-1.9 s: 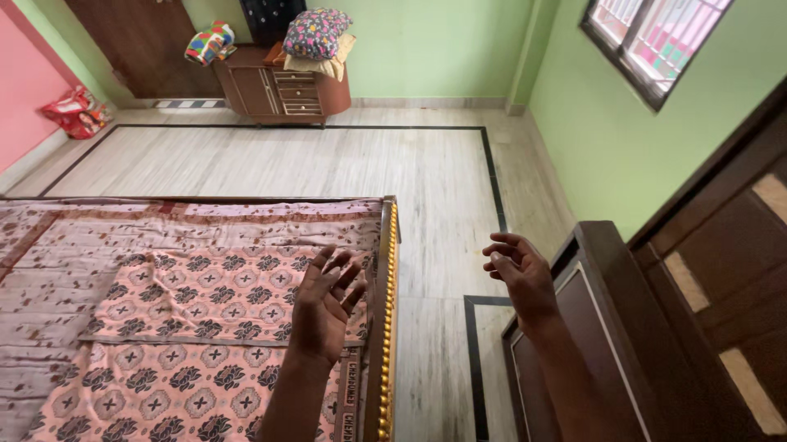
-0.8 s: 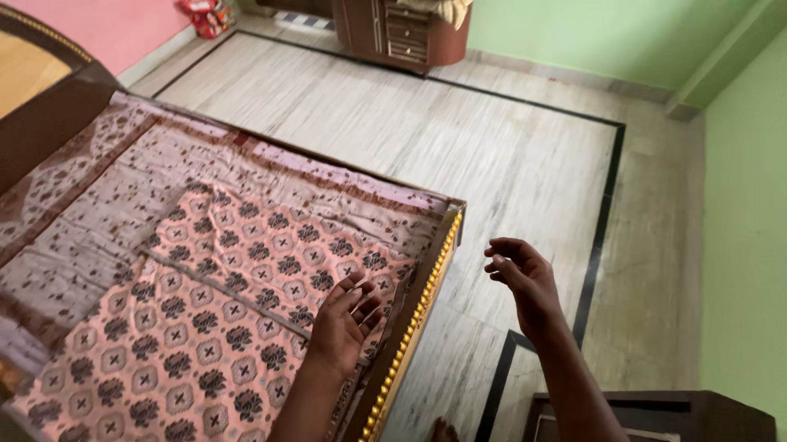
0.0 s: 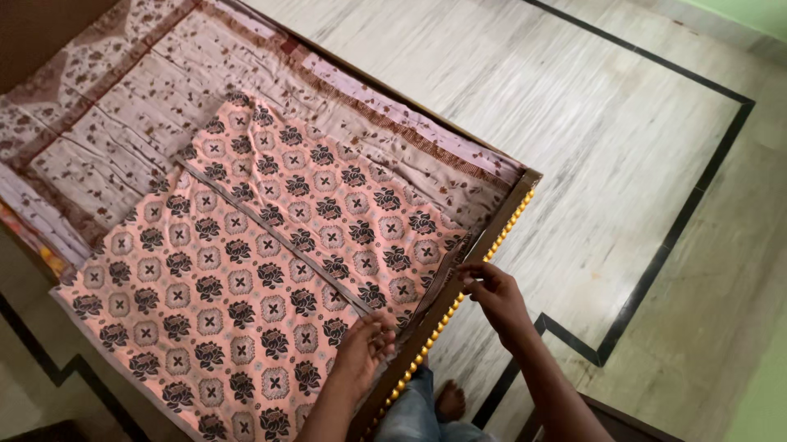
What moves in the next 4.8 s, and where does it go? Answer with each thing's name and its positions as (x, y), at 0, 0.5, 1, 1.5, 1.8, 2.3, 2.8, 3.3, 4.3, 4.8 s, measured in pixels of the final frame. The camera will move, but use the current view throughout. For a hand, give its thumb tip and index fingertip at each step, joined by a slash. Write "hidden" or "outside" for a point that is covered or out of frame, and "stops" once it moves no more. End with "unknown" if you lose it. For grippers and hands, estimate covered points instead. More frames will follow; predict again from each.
pink bedsheet with black floral pattern: (252, 270) (252, 270) (252, 270) (290, 252) (290, 256) (288, 244) (287, 239) (272, 235) (311, 181) (348, 149)
left hand: (377, 325)/(382, 315) (370, 310)/(373, 304) (364, 306)/(365, 302) (368, 297)/(363, 297) (376, 298)/(376, 294) (379, 293)/(380, 290) (374, 283)/(383, 282) (388, 275)/(392, 272) (433, 207)/(439, 204) (457, 164)/(459, 160)
right hand: (465, 282)/(459, 271) (413, 271)/(405, 266) (389, 287)/(382, 284) (389, 298)/(383, 296) (389, 301)/(383, 296) (386, 302)/(382, 287) (380, 295)/(383, 280) (398, 278)/(397, 269) (449, 201)/(447, 193) (472, 163)/(470, 160)

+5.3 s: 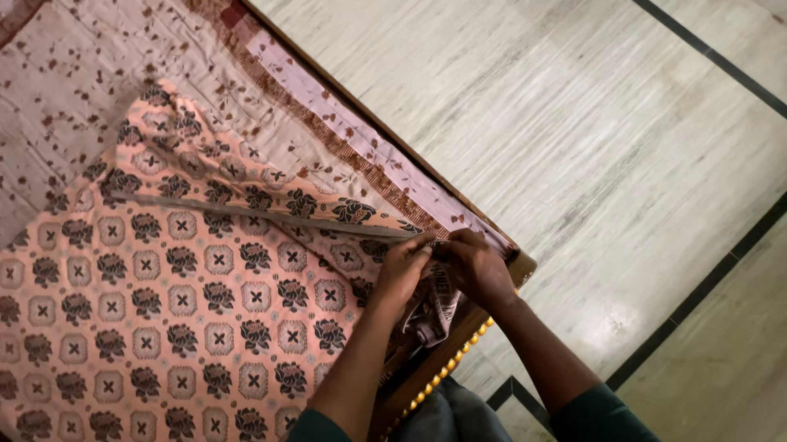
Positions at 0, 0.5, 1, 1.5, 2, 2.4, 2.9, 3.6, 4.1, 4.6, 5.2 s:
pink bedsheet with black floral pattern: (191, 301) (245, 267) (286, 255) (297, 246) (302, 242) outside stops
left hand: (428, 251)/(438, 237) (466, 234)/(473, 224) (505, 204)/(512, 193) (512, 202)/(514, 193) (507, 204)/(508, 197) (502, 206)/(510, 201) (493, 178)/(500, 174) (574, 45)/(574, 29) outside outside outside
right hand: (446, 261)/(438, 250) (493, 236)/(485, 226) (524, 211)/(517, 200) (533, 203)/(523, 198) (547, 194)/(544, 183) (553, 180)/(547, 172) (596, 148)/(586, 143) (740, 11)/(724, 1) outside outside outside

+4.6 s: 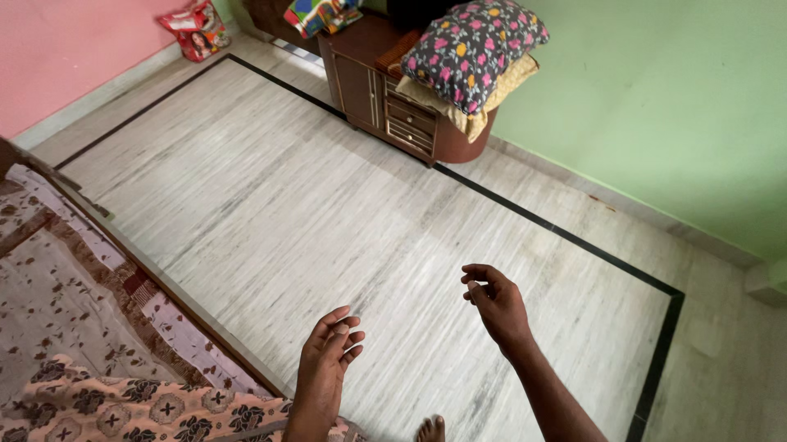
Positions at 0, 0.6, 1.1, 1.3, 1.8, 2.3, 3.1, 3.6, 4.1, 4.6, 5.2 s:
left hand: (342, 325)/(349, 312) (309, 295)/(316, 282) (293, 270)/(299, 258) (295, 253)/(299, 242) (272, 224)/(274, 215) (220, 249)/(217, 238) (118, 235)/(117, 230) (101, 231)/(102, 231) (24, 194)/(28, 197) outside outside
right hand: (471, 283)/(465, 269) (409, 236)/(403, 226) (375, 204)/(368, 197) (367, 184)/(359, 179) (338, 148)/(329, 145) (283, 150)/(274, 149) (168, 133)/(160, 136) (128, 120)/(119, 124) (77, 110)/(73, 117) (13, 131)/(7, 138) outside

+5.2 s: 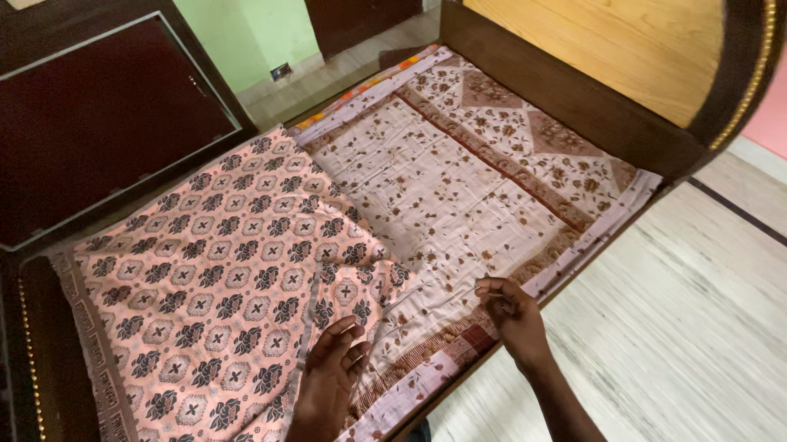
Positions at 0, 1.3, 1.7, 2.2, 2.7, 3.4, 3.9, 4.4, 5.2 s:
pink bedsheet with black floral pattern: (221, 295) (221, 295) (221, 295) (221, 295) (221, 295) (218, 218) (230, 204) (234, 192) (246, 201)
left hand: (345, 338)/(353, 322) (332, 209)/(337, 206) (330, 202)/(330, 202) (322, 209)/(319, 210) (309, 225)/(312, 221) (315, 218)/(312, 215) (320, 206)/(315, 198) (329, 201)/(325, 198) (369, 251)/(368, 255)
right hand: (484, 300)/(480, 284) (399, 184)/(394, 180) (377, 182)/(372, 179) (355, 196)/(348, 195) (343, 215)/(335, 213) (343, 221)/(334, 218) (326, 209)/(321, 206) (331, 202)/(329, 198) (384, 213)/(382, 215)

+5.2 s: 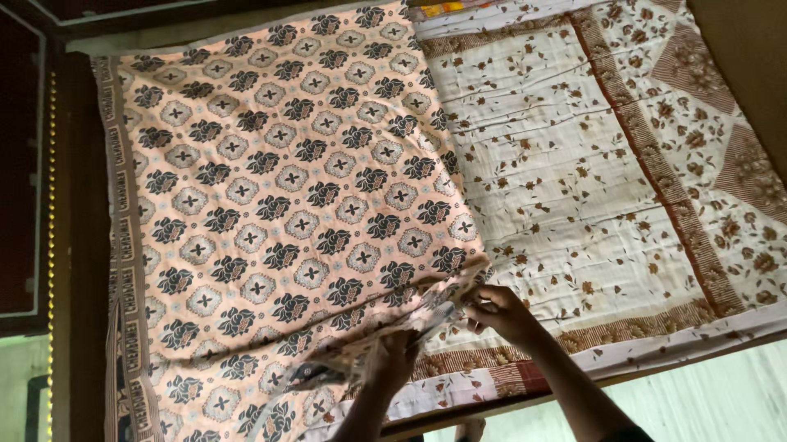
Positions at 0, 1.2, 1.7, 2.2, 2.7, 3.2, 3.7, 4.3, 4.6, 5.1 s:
pink bedsheet with black floral pattern: (283, 209) (302, 324) (290, 338) (251, 233) stops
left hand: (418, 339)/(416, 340) outside outside outside outside outside outside outside outside outside
right hand: (468, 312)/(464, 309) outside outside outside/(462, 436) (386, 419)/(382, 411) (273, 418)/(271, 410) (149, 414)/(149, 408) (71, 383)/(68, 378) (39, 377)/(34, 373) outside

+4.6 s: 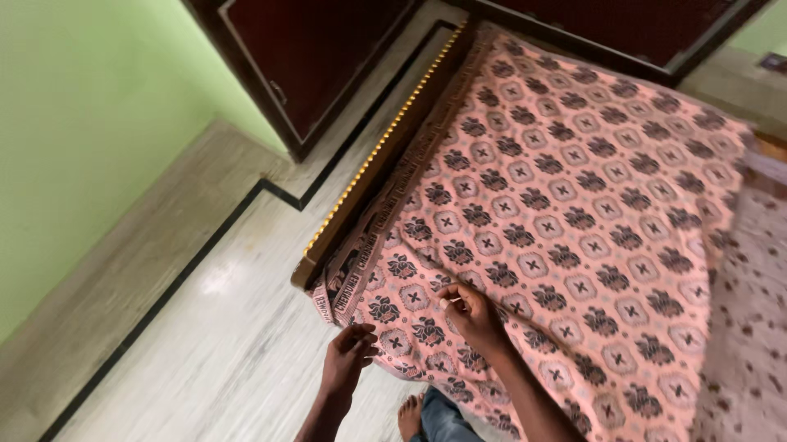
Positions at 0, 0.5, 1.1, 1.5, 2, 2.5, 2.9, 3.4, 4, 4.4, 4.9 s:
pink bedsheet with black floral pattern: (547, 233) (547, 233) (547, 233) (547, 233) (530, 229) (529, 229) (532, 223) (530, 215) (531, 203) (538, 207) (555, 205)
left hand: (368, 337)/(374, 330) (341, 327)/(346, 321) (336, 322)/(327, 308) (354, 318)/(339, 298) (347, 309)/(342, 290) (351, 314)/(355, 305) (350, 306)/(354, 306) (339, 326)/(341, 305) (344, 327)/(342, 322) (346, 327)/(349, 316) (400, 317)/(402, 313)
right hand: (446, 307)/(440, 299) (394, 281)/(387, 276) (356, 280)/(348, 277) (358, 279)/(350, 277) (356, 281)/(348, 281) (360, 281)/(353, 282) (368, 293)/(361, 293) (378, 292)/(372, 292) (369, 313)/(362, 311) (374, 306)/(369, 305) (417, 296)/(407, 289)

